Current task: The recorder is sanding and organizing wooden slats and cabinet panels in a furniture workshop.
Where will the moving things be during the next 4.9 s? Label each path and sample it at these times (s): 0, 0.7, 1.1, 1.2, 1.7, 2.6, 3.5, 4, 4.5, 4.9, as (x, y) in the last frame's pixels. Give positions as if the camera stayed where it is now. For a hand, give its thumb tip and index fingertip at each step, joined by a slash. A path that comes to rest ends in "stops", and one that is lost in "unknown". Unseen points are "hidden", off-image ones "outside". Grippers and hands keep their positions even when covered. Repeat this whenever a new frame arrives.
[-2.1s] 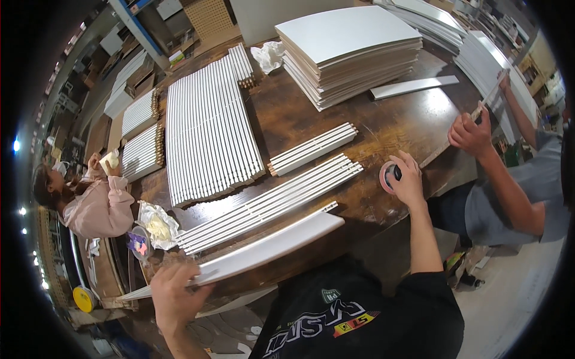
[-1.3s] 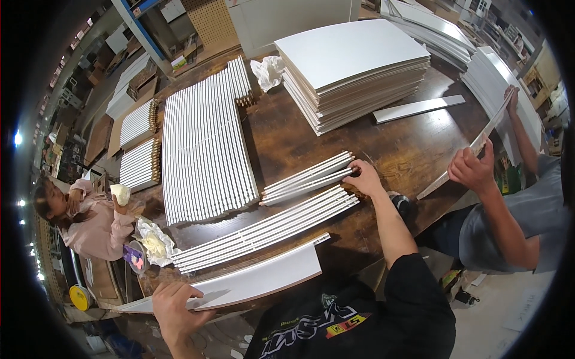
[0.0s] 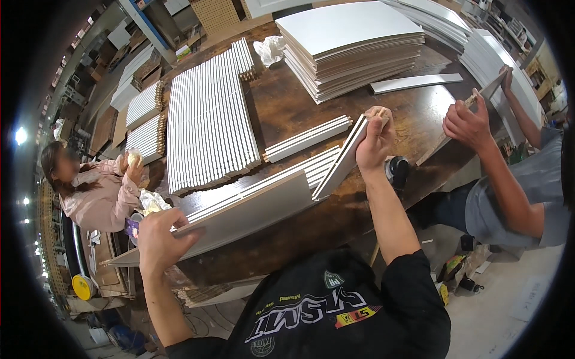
white cabinet door panel: (238, 218) (246, 215) (265, 193) (278, 191) (324, 184) (242, 242) (296, 220) (267, 227) (234, 233) (206, 269)
short white slat with tenon ends: (343, 157) (322, 172) (302, 179) (293, 184) (238, 221) (339, 208) hidden hidden hidden hidden
long white grooved slat: (242, 117) (242, 117) (242, 117) (242, 117) (242, 117) (242, 117) (242, 117) (234, 162) (453, 88) (478, 70)
left hand: (198, 232)/(179, 228) (222, 230)/(216, 223) (273, 211)/(269, 177) (290, 202)/(286, 171) (281, 190)/(281, 179) (185, 261)/(178, 254) (200, 264)/(187, 261) (194, 259)/(185, 260) (148, 266)/(146, 268) (133, 279)/(131, 277)
right hand: (378, 116)/(371, 113) (306, 191)/(319, 164) (291, 187)/(307, 166) (288, 184)/(302, 169) (301, 182)/(307, 173) (328, 206)/(323, 198) (261, 180)/(267, 179) (273, 149)/(268, 143) (468, 115)/(433, 84) (499, 88)/(473, 67)

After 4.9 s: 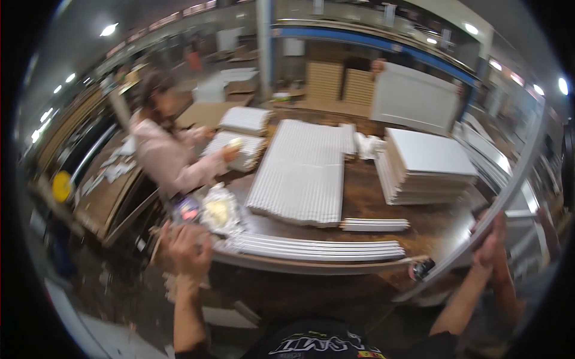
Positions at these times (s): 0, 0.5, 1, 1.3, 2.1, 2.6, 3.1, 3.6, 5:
white cabinet door panel: (296, 267) (262, 256) (229, 253) (218, 252) (268, 261) (342, 266) (356, 254) (345, 248) (272, 250)
long white grooved slat: (499, 206) (298, 155) (241, 193) (243, 192) (282, 247) (329, 229) (327, 217) (325, 213) (285, 218)
left hand: (207, 235)/(204, 232) (181, 213)/(165, 208) (152, 224)/(170, 210) (145, 213)/(170, 200) (155, 212)/(156, 202) (359, 250)/(350, 235) (364, 239)/(352, 225) (359, 237)/(352, 218) (211, 141)/(203, 107)
right hand: (502, 211)/(495, 202) (349, 217)/(326, 175) (236, 221)/(206, 198) (245, 223)/(211, 199) (385, 239)/(398, 218) (383, 257)/(408, 239) (383, 244)/(397, 233) (481, 167)/(483, 150) (369, 200)/(371, 193)

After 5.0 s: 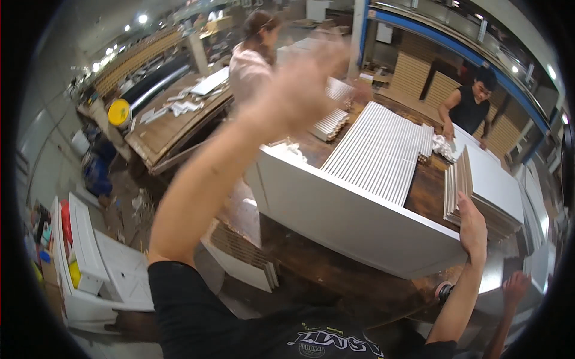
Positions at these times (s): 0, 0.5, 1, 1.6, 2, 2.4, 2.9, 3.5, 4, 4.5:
white cabinet door panel: (350, 224) (345, 219) (377, 231) (377, 232) (358, 221) (347, 221) (353, 258) (312, 286) stops
short white slat with tenon ends: hidden hidden (457, 255) (449, 262) hidden hidden hidden (391, 318) (389, 321) (393, 317)
long white grooved slat: (364, 195) (361, 188) (377, 206) (384, 208) (368, 194) (368, 194) (363, 258) (334, 246) stops
left hand: (351, 86)/(347, 47) (300, 122)/(289, 107) (324, 200)/(316, 185) (325, 198)/(317, 180) (342, 191)/(337, 169) (313, 127)/(301, 93) (265, 230)/(272, 210) (239, 309)/(243, 292) (227, 285)/(222, 276) (225, 268)/(229, 274)
right hand: (463, 200)/(460, 195) (471, 194)/(467, 191) (523, 170)/(529, 146) (542, 187)/(549, 142) (470, 194)/(474, 186) (483, 199)/(482, 193) (485, 294)/(487, 280) (389, 348)/(387, 339) (389, 348)/(384, 338) (387, 345)/(382, 340)

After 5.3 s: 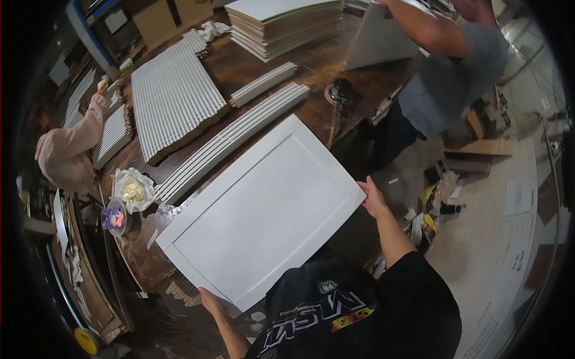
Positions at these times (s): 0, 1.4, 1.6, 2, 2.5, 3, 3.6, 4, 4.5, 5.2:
white cabinet door panel: (261, 214) (216, 153) (224, 156) (223, 157) (222, 152) (222, 151) (219, 155) (204, 159) (211, 154) (271, 228)
short white slat with tenon ends: (327, 162) (314, 95) (310, 92) (308, 100) (311, 95) (310, 94) hidden hidden hidden (339, 164)
long white grooved slat: (225, 180) (193, 130) (206, 128) (206, 125) (207, 114) (201, 120) (205, 115) (172, 130) (176, 130) (220, 199)
left hand: (199, 285)/(205, 278) (101, 181)/(103, 187) (99, 195)/(103, 195) (99, 188)/(102, 191) (100, 186)/(102, 186) (79, 199)/(69, 187) (77, 197)/(66, 186) (72, 213)/(75, 209) (103, 240)/(99, 230) (177, 287)/(185, 274)
right hand: (369, 176)/(356, 182) (317, 16)/(321, 18) outside outside (249, 22)/(259, 16) (251, 18)/(259, 19) (252, 20)/(259, 21) (309, 21)/(305, 20) (339, 46)/(338, 37) (373, 116)/(354, 130)

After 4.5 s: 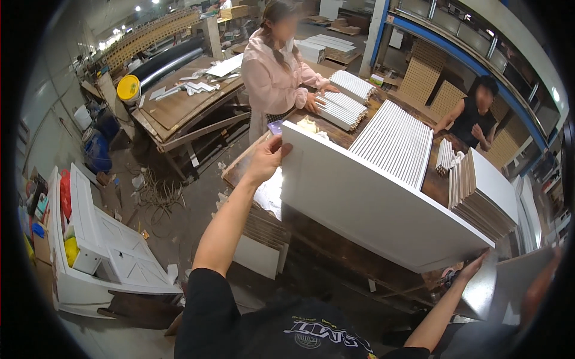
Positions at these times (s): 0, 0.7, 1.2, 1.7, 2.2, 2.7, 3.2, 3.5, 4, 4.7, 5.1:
white cabinet door panel: (373, 211) (322, 276) (312, 270) (320, 273) (297, 288) (220, 267) (230, 259) (236, 247) stops
short white slat with tenon ends: hidden (415, 303) (395, 316) (417, 332) (412, 308) (231, 261) (238, 260) (244, 242) (244, 242) hidden hidden
long white grooved slat: (391, 181) (348, 234) (353, 221) (370, 218) (292, 249) hidden hidden hidden hidden hidden hidden
left hand: (287, 143)/(289, 135) (255, 217)/(267, 221) (243, 234)/(256, 222) (222, 248)/(235, 231) (206, 267)/(216, 267) (196, 329)/(206, 334) (189, 308)/(199, 312) (190, 301)/(197, 306) (213, 282)/(215, 287) (323, 239)/(326, 236) (349, 215)/(357, 194)
right hand: (483, 249)/(488, 243) (448, 305)/(430, 301) (416, 313)/(409, 311) (434, 324)/(429, 317) (373, 323)/(386, 311) (235, 271)/(238, 266) (235, 262)/(238, 257) (243, 262)/(247, 254) (308, 344)/(308, 343) (406, 276)/(417, 273) (431, 298)/(438, 291)

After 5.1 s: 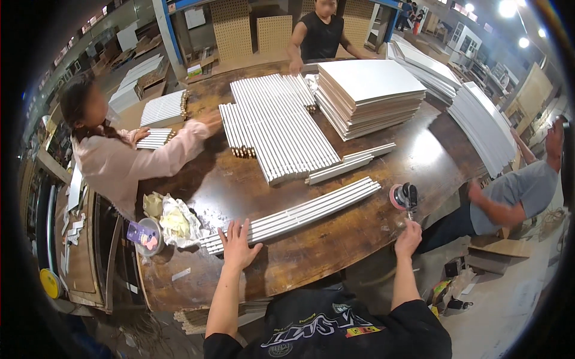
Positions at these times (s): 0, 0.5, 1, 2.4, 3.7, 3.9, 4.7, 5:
short white slat with tenon ends: (370, 152) (370, 152) (370, 152) (282, 205) (232, 253) (235, 253) (263, 238) (241, 221)
long white grooved slat: (296, 223) (296, 223) (296, 223) (292, 237) (324, 226) (318, 223) (304, 229) (304, 229)
left hand: (260, 242)/(247, 219) (260, 246)/(249, 223) (258, 247)/(248, 224) (260, 258)/(240, 251) (265, 260)/(253, 252) (263, 259)/(250, 252) (277, 242)/(259, 239) (254, 250)/(251, 243)
right hand: (405, 230)/(407, 219) (404, 192)/(414, 184) (371, 162)/(389, 157) (335, 158)/(302, 163) (232, 248)/(232, 246) (236, 248)/(236, 247) (250, 241)/(244, 238) (227, 227)/(220, 221)

